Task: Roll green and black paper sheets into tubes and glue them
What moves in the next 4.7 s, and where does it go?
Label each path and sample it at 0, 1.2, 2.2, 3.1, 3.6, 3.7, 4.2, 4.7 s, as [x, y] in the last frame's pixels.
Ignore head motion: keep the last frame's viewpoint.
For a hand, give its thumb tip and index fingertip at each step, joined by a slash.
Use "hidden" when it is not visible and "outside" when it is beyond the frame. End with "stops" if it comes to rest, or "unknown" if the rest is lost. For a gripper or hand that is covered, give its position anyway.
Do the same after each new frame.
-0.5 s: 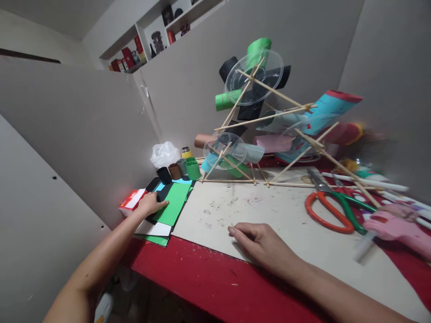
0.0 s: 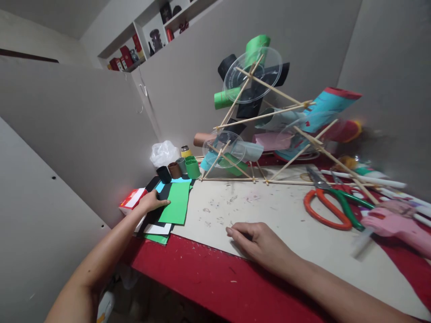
green paper sheet: [176, 204] [177, 205] [180, 208] [157, 194] [150, 200] [150, 200] [158, 200] [158, 200]
black paper sheet: [162, 197] [164, 197] [168, 193] [169, 205] [169, 205] [169, 205] [175, 200] [174, 200]
left hand: [170, 202]/[159, 195] [170, 203]/[162, 197] [178, 207]/[173, 200] [151, 191]/[151, 186] [144, 197]/[144, 190] [144, 197]/[143, 189] [181, 216]/[175, 204] [176, 215]/[174, 205]
right hand: [228, 230]/[248, 244] [228, 234]/[246, 248] [228, 237]/[243, 253] [229, 238]/[244, 254] [228, 238]/[243, 253] [228, 238]/[242, 252] [229, 239]/[238, 255] [229, 240]/[238, 256]

